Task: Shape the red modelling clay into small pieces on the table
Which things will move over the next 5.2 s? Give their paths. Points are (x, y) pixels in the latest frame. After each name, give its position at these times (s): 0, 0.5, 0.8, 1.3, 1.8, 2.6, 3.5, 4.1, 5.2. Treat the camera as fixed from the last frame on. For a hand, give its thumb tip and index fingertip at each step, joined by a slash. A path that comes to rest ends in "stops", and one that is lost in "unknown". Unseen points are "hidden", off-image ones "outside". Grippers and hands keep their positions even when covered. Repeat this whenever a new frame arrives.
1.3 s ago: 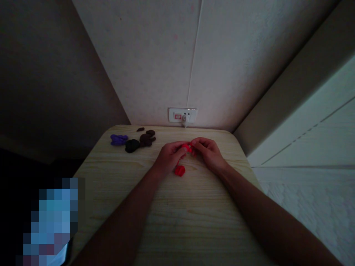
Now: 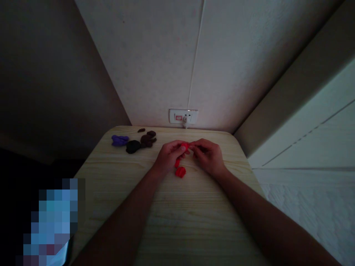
right hand: (189, 147)/(187, 146) (190, 148)/(186, 146) (190, 147)/(187, 144) (189, 146)/(189, 145) (188, 148)/(189, 146) (191, 144)/(190, 141) (189, 148)/(191, 146) (191, 149)/(188, 136) (191, 144)/(195, 146)

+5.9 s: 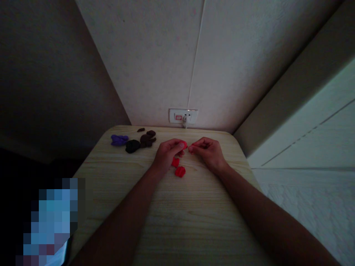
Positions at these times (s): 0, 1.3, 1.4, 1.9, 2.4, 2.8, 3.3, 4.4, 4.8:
right hand: (189, 149)/(194, 147) (195, 139)/(192, 143) (196, 139)/(192, 146) (193, 142)/(193, 143) (194, 143)/(194, 143) (190, 148)/(195, 147) (193, 142)/(190, 142) (187, 148)/(193, 150) (195, 138)/(191, 146)

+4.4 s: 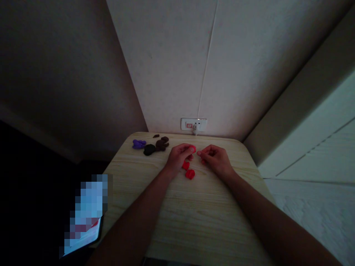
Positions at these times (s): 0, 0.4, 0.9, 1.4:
tiny red clay piece: (200, 154) (205, 147) (206, 145) (200, 149)
left hand: (195, 148)/(195, 149) (199, 151)/(196, 148) (200, 154)/(196, 147) (199, 154)/(195, 147)
right hand: (197, 152)/(203, 154) (204, 143)/(201, 151) (206, 143)/(202, 145) (199, 151)/(199, 149)

